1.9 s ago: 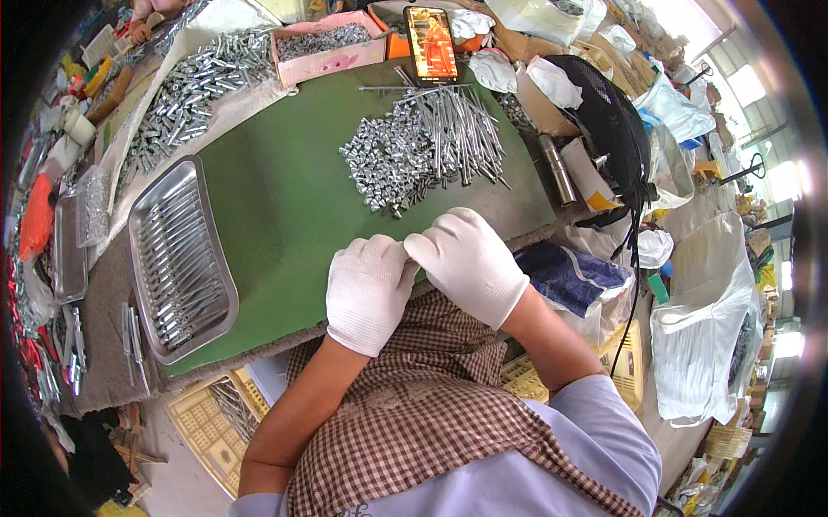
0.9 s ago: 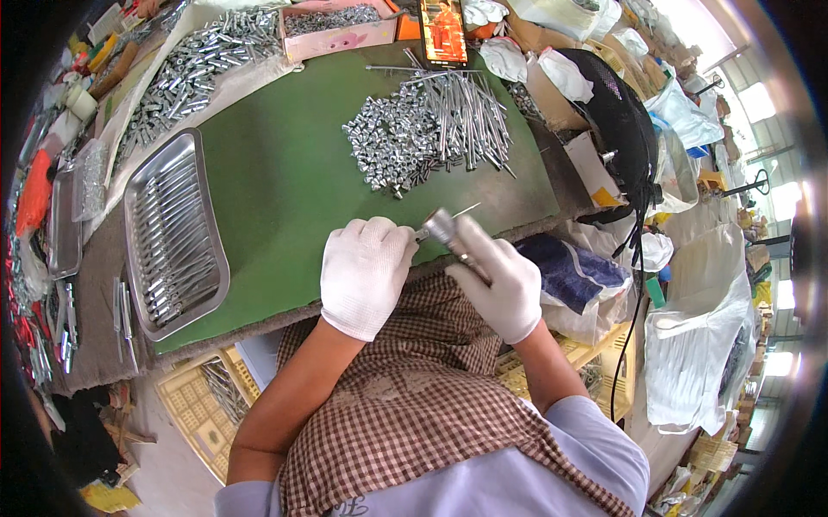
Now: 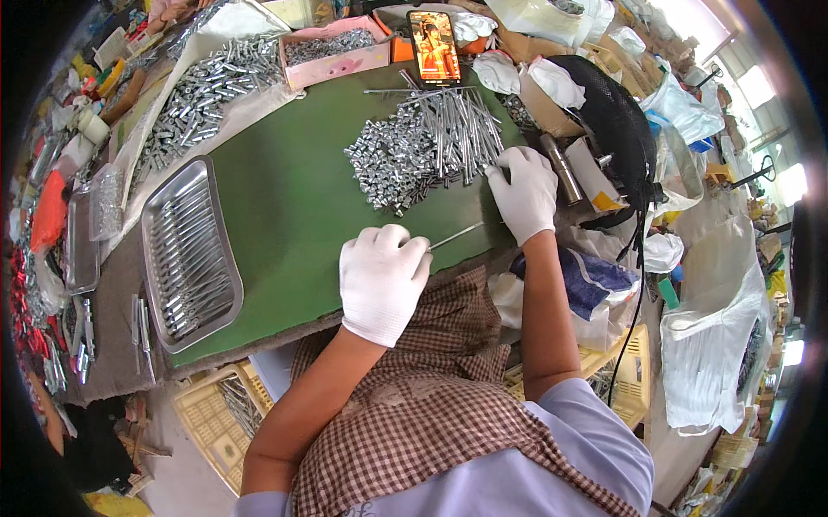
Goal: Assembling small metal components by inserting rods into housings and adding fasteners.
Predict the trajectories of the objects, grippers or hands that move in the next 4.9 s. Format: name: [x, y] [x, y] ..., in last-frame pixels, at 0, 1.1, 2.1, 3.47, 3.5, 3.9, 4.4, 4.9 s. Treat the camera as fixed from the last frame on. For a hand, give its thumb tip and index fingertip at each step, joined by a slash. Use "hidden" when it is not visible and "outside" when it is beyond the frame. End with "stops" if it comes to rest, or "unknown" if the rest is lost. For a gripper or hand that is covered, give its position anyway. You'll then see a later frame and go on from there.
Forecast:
metal housing with rod: [432, 247] [186, 235] hidden hidden hidden hidden hidden hidden
handful of metal housings: hidden hidden [212, 104] [311, 195] stops
handful of metal housings: hidden hidden hidden hidden hidden [231, 76] [248, 100] [304, 131]
left hand: [423, 256]/[420, 249] [177, 252]/[180, 239] [221, 104]/[205, 106] [279, 120]/[274, 114] [259, 106]/[257, 102] [245, 77]/[238, 76] [248, 100]/[240, 110] [303, 132]/[291, 141]
right hand: [490, 168]/[501, 165] [449, 208]/[444, 191] [436, 224]/[434, 200] [445, 215]/[442, 198] [445, 216]/[441, 198] [445, 226]/[442, 201] [434, 218]/[434, 199] [432, 212]/[429, 194]

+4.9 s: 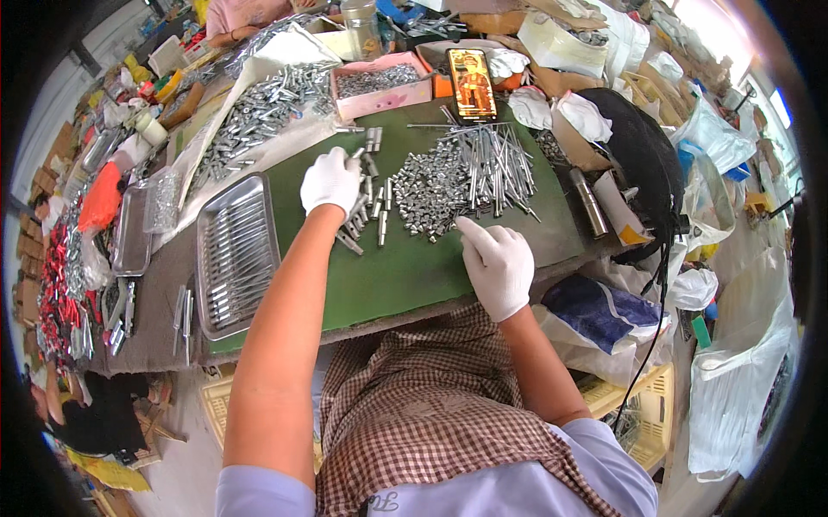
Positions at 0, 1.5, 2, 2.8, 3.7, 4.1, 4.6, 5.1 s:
handful of metal housings: [354, 158] [356, 176] stops
tubular metal housing: hidden [431, 269] [435, 275] [446, 276] [439, 278] [447, 273] [444, 278] [224, 282]
thin metal rod: hidden [464, 266] [458, 268] [476, 259] [478, 258] [479, 258] [472, 269] [252, 271]
left hand: [353, 159]/[342, 166] [429, 279]/[422, 265] [431, 282]/[429, 276] [439, 284]/[438, 278] [435, 286]/[431, 281] [439, 285]/[440, 272] [442, 282]/[440, 275] [221, 278]/[222, 271]
right hand: [465, 240]/[463, 224] [480, 266]/[473, 260] [473, 265]/[468, 259] [496, 214]/[496, 214] [456, 279]/[454, 273] [586, 208]/[595, 178] [519, 207]/[526, 198] [534, 197]/[543, 190]

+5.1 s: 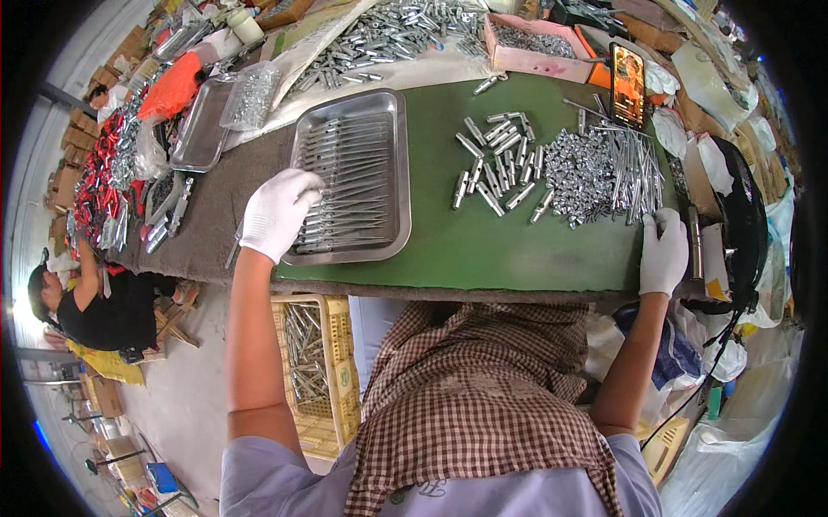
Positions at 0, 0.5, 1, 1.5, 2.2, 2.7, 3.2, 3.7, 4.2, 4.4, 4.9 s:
thick steel cylinder tool: [695, 246] [695, 246] [695, 246] [695, 246] [695, 246] [695, 246] [695, 246] [695, 246] [695, 246] [696, 230] [609, 278]
tubular metal housing: [461, 190] [461, 190] [462, 193] [563, 262] stops
thin metal rod: hidden hidden [655, 259] [578, 259] [582, 259] [590, 256] [595, 255] [582, 260] [601, 253] stops
left hand: [314, 192]/[315, 185] [442, 197]/[447, 174] [445, 196]/[444, 171] [548, 270]/[554, 256] stops
right hand: [650, 218]/[659, 214] [649, 227]/[657, 227] [661, 262]/[664, 253] [601, 278]/[588, 253] [594, 262]/[595, 257] [607, 246]/[608, 241] [612, 224]/[618, 221] [580, 263]/[587, 258] [683, 250]/[704, 226] [683, 249]/[701, 225] [581, 312]/[597, 262]

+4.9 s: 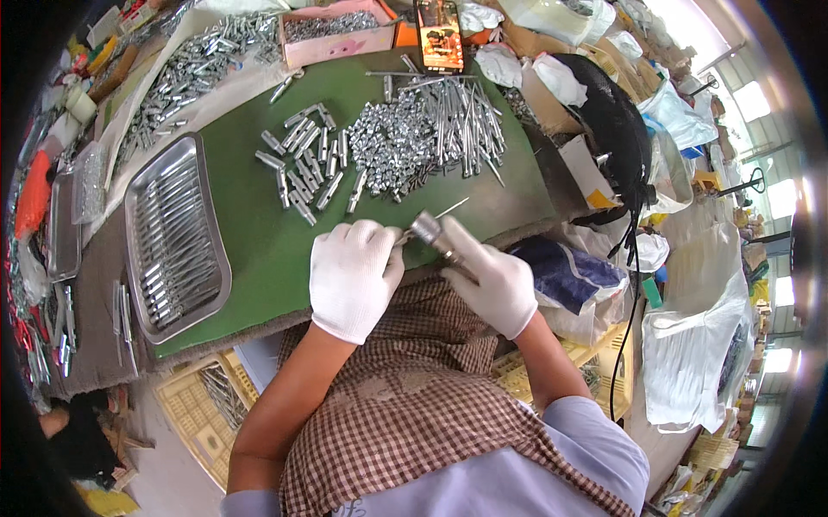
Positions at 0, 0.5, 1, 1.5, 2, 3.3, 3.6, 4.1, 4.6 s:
thick steel cylinder tool: [442, 244] [546, 147] stops
tubular metal housing: [402, 238] [403, 234] [415, 232] [402, 249] [155, 253] hidden hidden hidden hidden
thin metal rod: [448, 211] [442, 212] [446, 214] [446, 239] [188, 241] hidden hidden hidden hidden
tubular metal housing: [269, 160] [269, 160] [269, 160] [269, 160] [269, 160] [411, 238] stops
left hand: [390, 247]/[397, 238] [390, 248]/[394, 235] [410, 244]/[406, 232] [394, 250]/[389, 245] [156, 248]/[154, 239] [401, 251]/[400, 241] stops
right hand: [452, 277]/[448, 222] [475, 165]/[490, 160] [515, 185]/[515, 178] [532, 164]/[533, 157] [498, 181]/[499, 174] [454, 230]/[448, 222] [450, 232]/[446, 226] [446, 194]/[445, 189] [443, 186]/[437, 176]

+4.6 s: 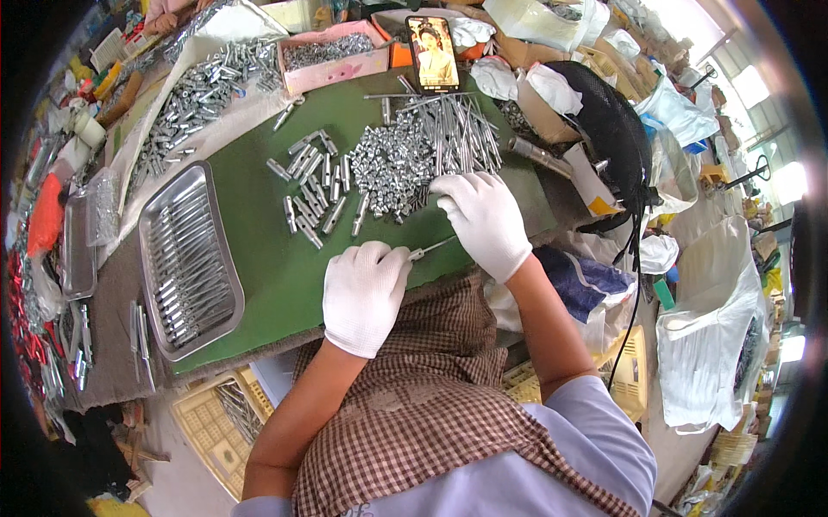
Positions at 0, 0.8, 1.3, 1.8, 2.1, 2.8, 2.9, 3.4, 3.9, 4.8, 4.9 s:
thick steel cylinder tool: [541, 156] [541, 156] [541, 156] [541, 156] [533, 150] [447, 269] [448, 270] [475, 278] [547, 164] stops
tubular metal housing: [413, 256] [410, 257] [410, 256] [410, 255] [413, 256] [413, 258] [416, 254] [414, 260] [418, 258] [167, 273] hidden
thin metal rod: [441, 243] [422, 254] [428, 249] [434, 244] [448, 238] [451, 229] [453, 224] [437, 239] [447, 231] [200, 256] hidden
left hand: [403, 267]/[402, 258] [404, 268]/[403, 257] [402, 267]/[403, 255] [399, 265]/[400, 255] [403, 266]/[405, 256] [404, 272]/[405, 261] [402, 266]/[403, 256] [406, 270]/[402, 265] [412, 268]/[413, 254] [171, 265]/[172, 259] [168, 267]/[171, 266]
right hand: [443, 204]/[437, 194] [429, 256]/[426, 254] [426, 274]/[414, 252] [454, 241]/[446, 213] [539, 165]/[542, 135] [449, 292]/[461, 231] [440, 291]/[458, 228] [455, 284]/[487, 213] [540, 175]/[558, 155] [482, 168]/[492, 165] [475, 170]/[490, 169]

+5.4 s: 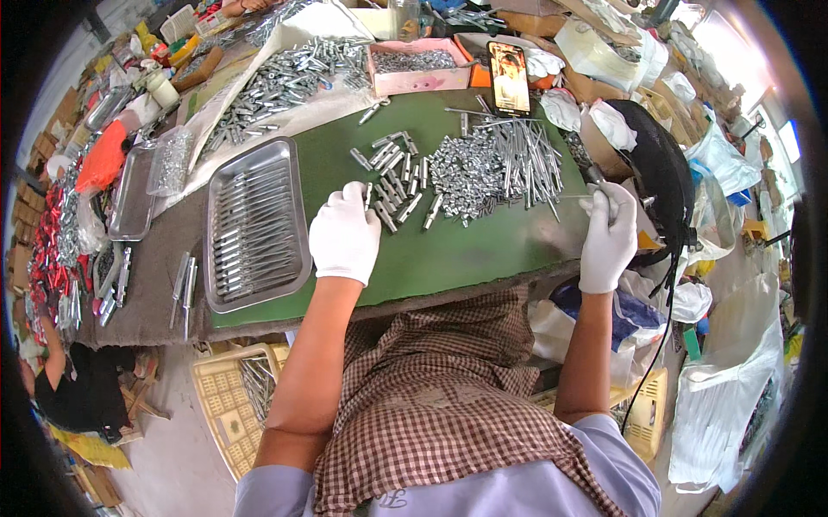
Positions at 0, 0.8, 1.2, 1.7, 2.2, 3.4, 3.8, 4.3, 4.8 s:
tubular metal housing: [367, 196] [469, 258] [469, 259] [469, 257] [468, 257] hidden [468, 258] [447, 268] [233, 219]
thin metal rod: [578, 196] [506, 245] [491, 256] [485, 258] [498, 249] hidden [503, 247] [485, 267] [265, 213]
left hand: [366, 213]/[358, 193] [456, 266]/[459, 257] [458, 270]/[458, 261] [458, 270]/[458, 262] [456, 267]/[456, 261] [454, 271]/[449, 264] [460, 269]/[461, 254] [440, 273]/[440, 265] [234, 224]/[231, 217]
right hand: [592, 195]/[600, 187] [514, 249]/[514, 241] [505, 257]/[501, 252] [496, 261]/[490, 254] [507, 207]/[506, 203] [477, 267]/[465, 242] [539, 229]/[533, 201] [543, 192]/[557, 186] [556, 193]/[560, 191]

